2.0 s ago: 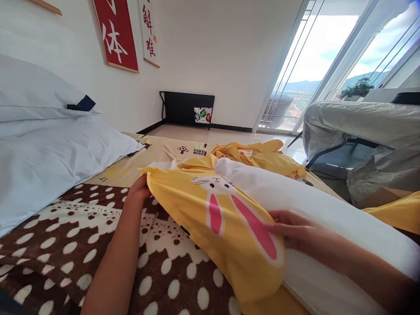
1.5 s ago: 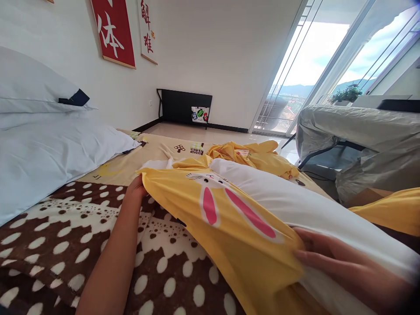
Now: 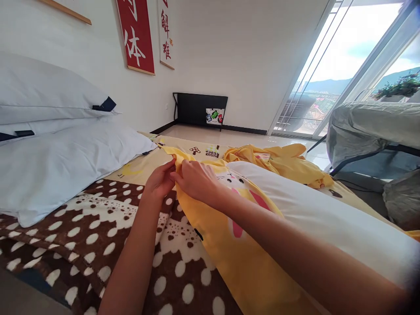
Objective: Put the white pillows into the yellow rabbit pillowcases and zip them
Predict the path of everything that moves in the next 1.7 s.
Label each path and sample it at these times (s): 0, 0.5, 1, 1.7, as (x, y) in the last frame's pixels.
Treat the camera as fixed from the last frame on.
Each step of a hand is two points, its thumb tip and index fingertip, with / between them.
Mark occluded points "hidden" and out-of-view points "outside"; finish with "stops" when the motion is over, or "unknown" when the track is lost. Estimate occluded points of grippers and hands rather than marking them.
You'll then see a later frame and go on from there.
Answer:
yellow rabbit pillowcase: (230, 236) (228, 227) (228, 222) (229, 223)
right hand: (175, 171)/(183, 173) (181, 189)/(183, 194) (188, 166)/(185, 169) (192, 160)/(191, 164)

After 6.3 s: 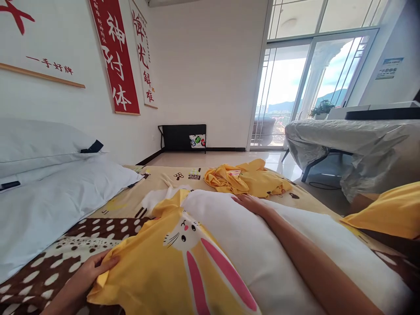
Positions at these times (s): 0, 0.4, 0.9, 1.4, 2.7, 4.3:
yellow rabbit pillowcase: (174, 262) (174, 251) (165, 248) (151, 287) (159, 276) (161, 213)
white pillow: hidden (296, 232) (324, 262) (360, 302) (365, 274) (419, 312)
left hand: (123, 256)/(122, 259) (129, 237)/(132, 231) (146, 232)/(144, 228) (178, 197)/(181, 192) (187, 181)/(189, 183) (230, 192)/(230, 186)

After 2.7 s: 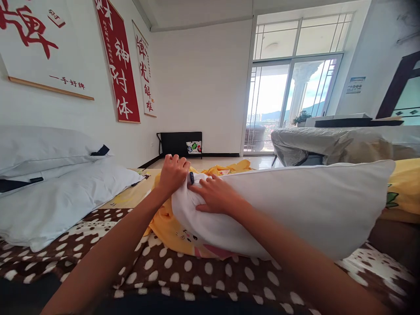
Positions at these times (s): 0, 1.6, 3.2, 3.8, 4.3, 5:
yellow rabbit pillowcase: (165, 223) (165, 191) (181, 187) (183, 194) (184, 200) (197, 170)
white pillow: (282, 210) (300, 220) (295, 209) (288, 206) (281, 207) (277, 213)
left hand: (183, 165)/(185, 168) (214, 176)/(215, 173) (221, 181)/(223, 179) (234, 199)/(233, 202) (235, 215)/(235, 214) (222, 193)/(223, 195)
right hand: (197, 207)/(192, 188) (197, 214)/(194, 201) (210, 187)/(208, 180) (199, 161)/(198, 156) (190, 175)/(201, 183) (215, 144)/(217, 151)

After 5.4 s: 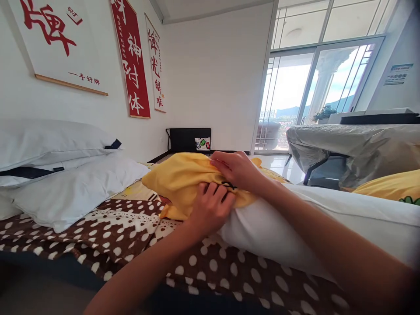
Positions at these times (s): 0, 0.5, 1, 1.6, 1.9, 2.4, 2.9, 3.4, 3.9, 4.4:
yellow rabbit pillowcase: (187, 179) (208, 175) (190, 180) (199, 176) (209, 177) (208, 177) (202, 192) (200, 199) (196, 200) (196, 199)
white pillow: (299, 227) (299, 227) (285, 227) (301, 212) (306, 210) (288, 212) (285, 213) (294, 214) (281, 212) (282, 213)
left hand: (227, 199)/(226, 205) (205, 191)/(210, 192) (210, 194)/(213, 198) (228, 185)/(232, 186) (236, 200)/(237, 201) (178, 164)/(182, 164) (185, 166)/(185, 164) (179, 171)/(180, 169) (182, 179)/(175, 171) (174, 168)/(172, 169)
right hand: (219, 150)/(220, 159) (235, 153)/(233, 161) (223, 187)/(222, 180) (233, 187)/(231, 179) (247, 184)/(252, 183) (242, 180)/(254, 180) (252, 187)/(256, 182) (204, 157)/(194, 142) (193, 151)/(193, 160) (195, 157)/(195, 162)

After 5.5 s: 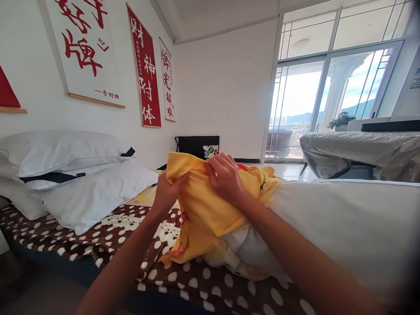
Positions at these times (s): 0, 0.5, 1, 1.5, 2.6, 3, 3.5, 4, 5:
yellow rabbit pillowcase: (210, 210) (207, 217) (207, 214) (209, 217) (209, 211) (209, 212) (209, 203) (208, 198) (204, 197)
white pillow: (305, 226) (305, 227) (305, 226) (304, 226) (304, 229) (304, 230) (304, 232) (303, 233) (299, 232)
left hand: (190, 173)/(187, 171) (184, 172)/(183, 166) (174, 174)/(177, 171) (185, 181)/(187, 176) (164, 170)/(167, 166) (182, 179)/(181, 179) (174, 163)/(174, 166) (174, 160)/(172, 164) (167, 161)/(167, 163)
right hand: (206, 163)/(205, 170) (196, 180)/(197, 181) (202, 184)/(204, 187) (200, 188)/(201, 191) (186, 167)/(188, 173) (185, 165)/(190, 173) (200, 171)/(210, 175) (246, 179)/(261, 176) (256, 185)/(261, 183)

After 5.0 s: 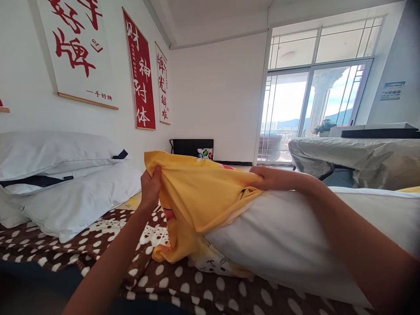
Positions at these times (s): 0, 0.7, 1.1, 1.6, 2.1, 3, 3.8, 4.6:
yellow rabbit pillowcase: (197, 199) (185, 190) (180, 195) (179, 194) (173, 197) (176, 201) (180, 205) (187, 209)
white pillow: (285, 232) (277, 232) (276, 233) (278, 231) (273, 223) (259, 219) (269, 233) (280, 226)
left hand: (160, 164)/(161, 166) (145, 148)/(145, 154) (146, 160)/(146, 162) (146, 160)/(146, 162) (144, 161)/(144, 163) (133, 170)/(136, 173) (142, 172)/(143, 174) (145, 170)/(146, 171)
right hand: (246, 187)/(251, 186) (239, 163)/(261, 170) (250, 184)/(246, 183) (251, 168)/(247, 163) (222, 176)/(214, 175) (234, 173)/(233, 174) (253, 192)/(247, 190) (230, 219)/(231, 221)

